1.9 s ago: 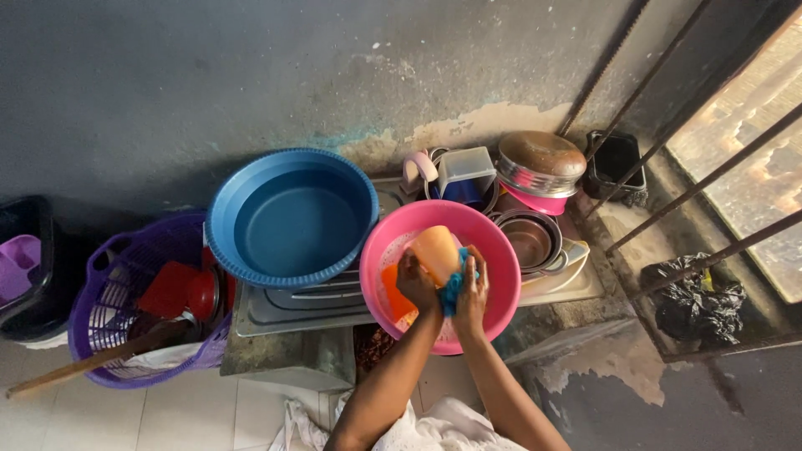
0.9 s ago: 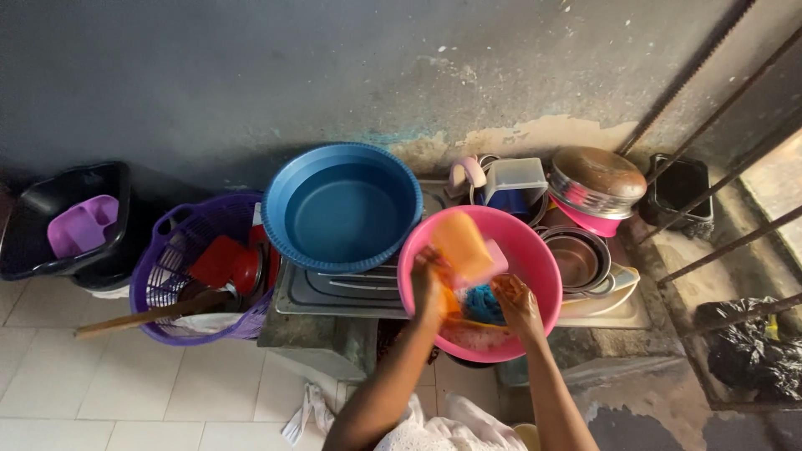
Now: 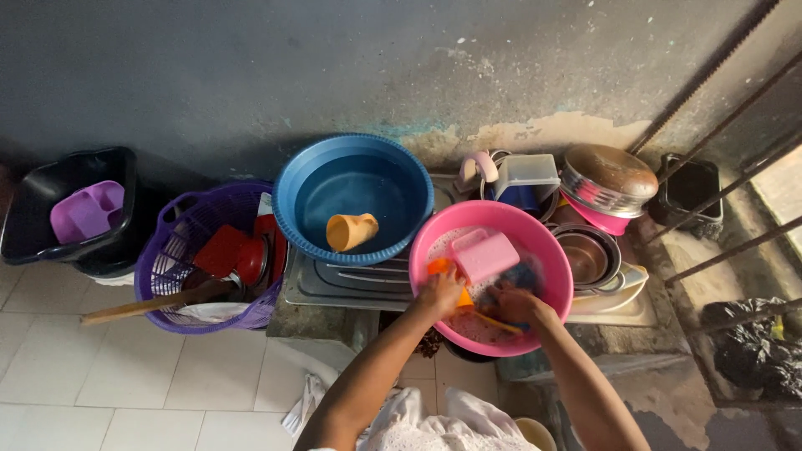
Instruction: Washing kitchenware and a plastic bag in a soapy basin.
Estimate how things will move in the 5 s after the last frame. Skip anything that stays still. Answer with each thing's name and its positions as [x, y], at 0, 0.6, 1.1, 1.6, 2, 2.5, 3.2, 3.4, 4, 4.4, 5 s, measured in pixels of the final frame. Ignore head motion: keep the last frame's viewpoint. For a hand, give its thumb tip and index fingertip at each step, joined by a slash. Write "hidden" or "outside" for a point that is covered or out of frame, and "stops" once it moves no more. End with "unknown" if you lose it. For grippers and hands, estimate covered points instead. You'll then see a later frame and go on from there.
orange plastic cup: [449, 282] [462, 280] [470, 280] [452, 276] [452, 276] [448, 289] [459, 300] [462, 295] [466, 297] [458, 278] [464, 261]
blue washing cloth: [513, 284] [511, 250] [509, 286] [505, 321] [490, 335] [472, 275] [467, 278] hidden hidden hidden hidden
yellow plastic spoon: [497, 323] hidden hidden [475, 269] [475, 224] [450, 244] [463, 254] [467, 260] hidden hidden hidden
left hand: [446, 295]/[464, 271] [451, 277]/[465, 253] [484, 308]/[475, 291] [468, 278]/[464, 272] [456, 230]/[451, 223] [444, 261]/[445, 243] [452, 275]/[453, 257] [454, 277]/[459, 258] [460, 272]/[465, 259] [454, 258]/[453, 260] [454, 237]/[450, 235]
right hand: [486, 309]/[487, 293] [541, 237]/[536, 228] [522, 274]/[522, 268] [515, 285]/[507, 284] [484, 336]/[476, 322] [472, 284]/[471, 257] [483, 300]/[461, 298] [477, 303]/[475, 300] [467, 304]/[466, 306] [463, 301]/[457, 295] [467, 274]/[464, 259]

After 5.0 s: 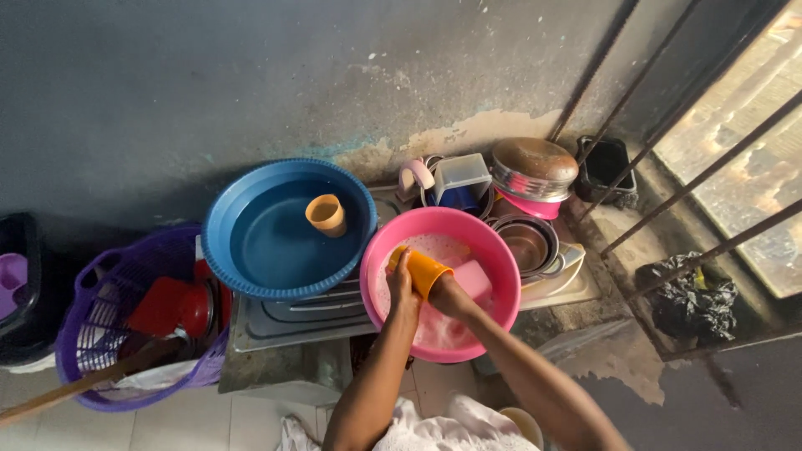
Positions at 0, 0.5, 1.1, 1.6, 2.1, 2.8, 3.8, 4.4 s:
orange plastic cup: [421, 271] [444, 275] [414, 269] [436, 280] [452, 298] [443, 305] [407, 259] [428, 248]
blue washing cloth: hidden hidden [445, 287] [435, 250] [449, 266] [442, 269] [420, 260] [452, 250]
left hand: [408, 248]/[405, 247] [449, 298]/[431, 260] [407, 264]/[401, 255] [423, 263]/[407, 255] [453, 284]/[435, 259] [455, 285]/[421, 248] [390, 259]/[414, 245] [415, 259]/[428, 252]
right hand: [426, 282]/[421, 268] [452, 268]/[447, 264] [431, 271]/[434, 257] [444, 245]/[450, 234] [433, 252]/[441, 244] [432, 249]/[438, 238] [415, 256]/[427, 242] [468, 245]/[456, 236]

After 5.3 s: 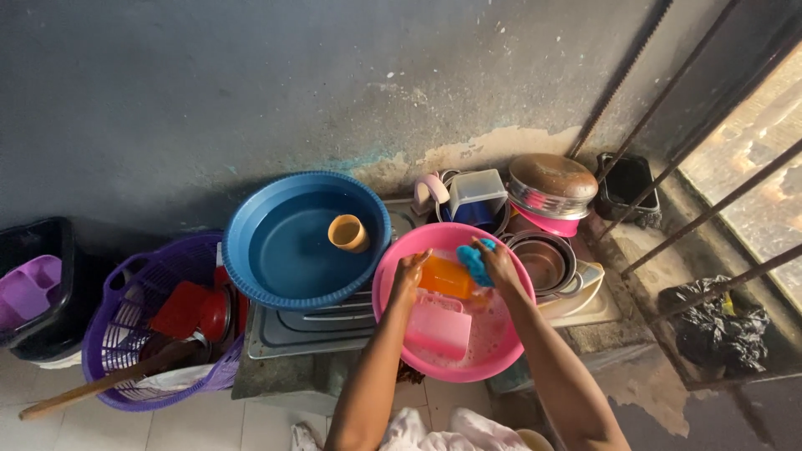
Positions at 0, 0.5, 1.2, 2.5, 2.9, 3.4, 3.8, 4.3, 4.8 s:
orange plastic cup: [446, 278] [440, 282] [447, 282] [435, 263] [456, 278] [433, 273] [433, 269] [453, 280] [446, 271]
blue washing cloth: [475, 262] [472, 298] [449, 264] hidden hidden [455, 297] [459, 292] [468, 279] [472, 280]
left hand: [431, 250]/[424, 262] [432, 259]/[422, 257] [455, 283]/[435, 253] [432, 254]/[417, 245] [447, 273]/[451, 265] [426, 272]/[424, 253] [429, 265]/[429, 259] [452, 280]/[440, 261] [433, 253]/[446, 249]
right hand: [477, 238]/[477, 250] [472, 289]/[473, 271] [462, 277]/[444, 267] [432, 277]/[426, 264] [476, 270]/[472, 261] [464, 310]/[458, 282] [441, 275]/[448, 273] [440, 248]/[443, 239] [468, 240]/[460, 236]

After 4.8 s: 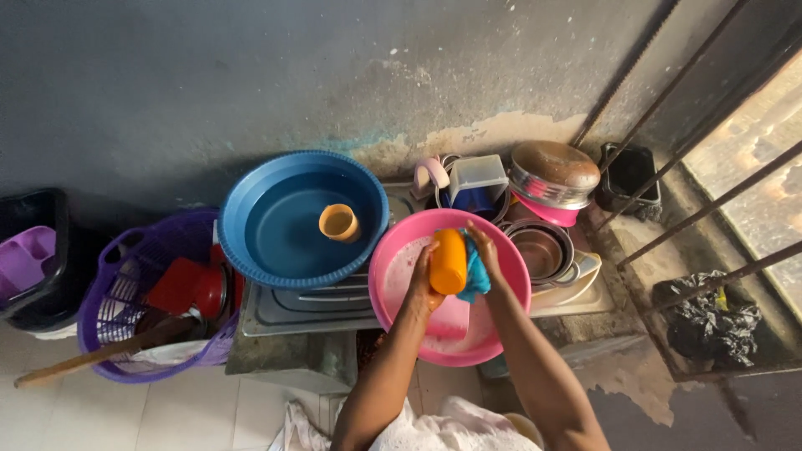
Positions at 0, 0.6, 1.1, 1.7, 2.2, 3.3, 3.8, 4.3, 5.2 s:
orange plastic cup: [449, 261] [432, 267] [440, 269] [457, 257] [443, 290] [312, 241] [293, 258] stops
pink square mug: [449, 318] [449, 318] [449, 318] [449, 318] [449, 318] [449, 318] [422, 316] [446, 307] [469, 289]
blue washing cloth: [474, 269] [469, 286] [465, 276] [486, 266] [481, 301] [467, 296] [489, 275] [450, 272] hidden
left hand: [436, 242]/[449, 237] [439, 255]/[406, 236] [430, 249]/[427, 245] [462, 270]/[451, 263] [462, 299]/[458, 283] [326, 238]/[313, 238] [454, 329]/[452, 290] [436, 285]/[433, 267] [464, 313]/[451, 263]
right hand: [471, 229]/[463, 224] [466, 265]/[468, 258] [457, 237]/[456, 230] [499, 230]/[496, 238] [461, 254]/[458, 248] [474, 320]/[451, 281] [482, 275]/[487, 269] [453, 287]/[451, 261] [459, 295]/[453, 288]

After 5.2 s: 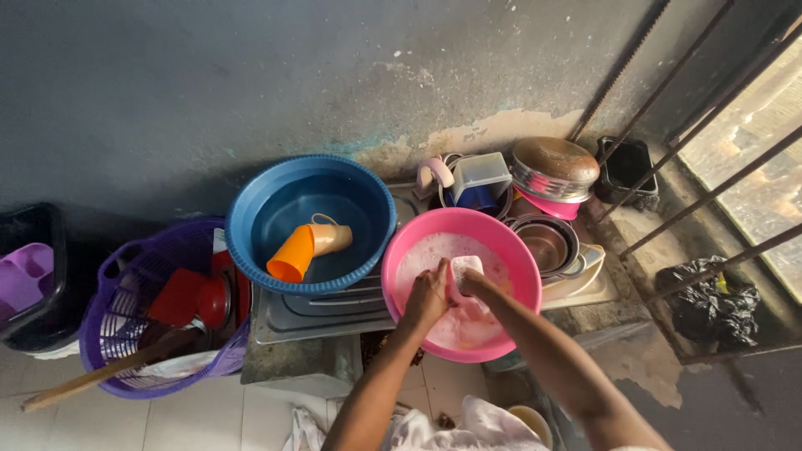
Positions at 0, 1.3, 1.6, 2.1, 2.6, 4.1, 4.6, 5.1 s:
pink square mug: [464, 278] [448, 277] [451, 274] [444, 273] [452, 267] [454, 288] [449, 273] [439, 287]
blue washing cloth: hidden [444, 277] hidden hidden hidden [455, 252] [479, 262] [452, 260]
left hand: [457, 307]/[444, 258] [438, 299]/[428, 254] [433, 297]/[431, 252] [432, 295]/[421, 252] [425, 286]/[422, 248] [426, 260]/[429, 271] [426, 266]/[432, 277] [416, 272]/[413, 276]
right hand: [453, 288]/[447, 281] [457, 288]/[443, 278] [436, 292]/[435, 284] [436, 284]/[435, 281] [431, 275]/[434, 276] [450, 235]/[451, 239] [477, 238]/[468, 239] [460, 260]/[460, 247]

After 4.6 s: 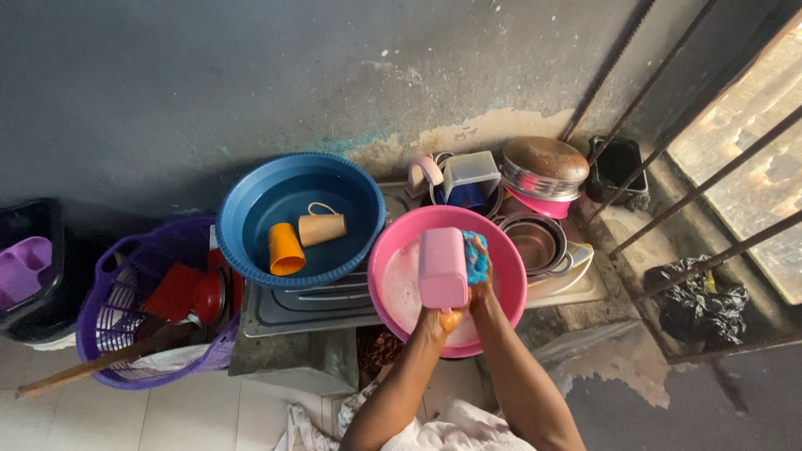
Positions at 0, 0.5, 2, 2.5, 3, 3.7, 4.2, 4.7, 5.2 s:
pink square mug: [442, 267] [433, 282] [428, 268] [422, 273] [416, 276] [441, 294] [434, 264] [414, 280] [430, 286]
blue washing cloth: [475, 258] [450, 257] [456, 261] [461, 283] [463, 296] [429, 276] [469, 270] [450, 291] [427, 265]
left hand: [423, 262]/[429, 274] [414, 268]/[411, 273] [414, 266]/[413, 263] [406, 269]/[406, 265] [402, 268]/[398, 267] [413, 266]/[423, 286] [402, 265]/[407, 278] [395, 268]/[394, 276] [410, 269]/[412, 274]
right hand: [472, 234]/[463, 236] [457, 257]/[457, 244] [407, 294]/[388, 272] [455, 279]/[427, 255] [439, 276]/[440, 270] [414, 250]/[410, 244] [427, 271]/[416, 263] [434, 288]/[432, 274] [429, 254]/[441, 252]

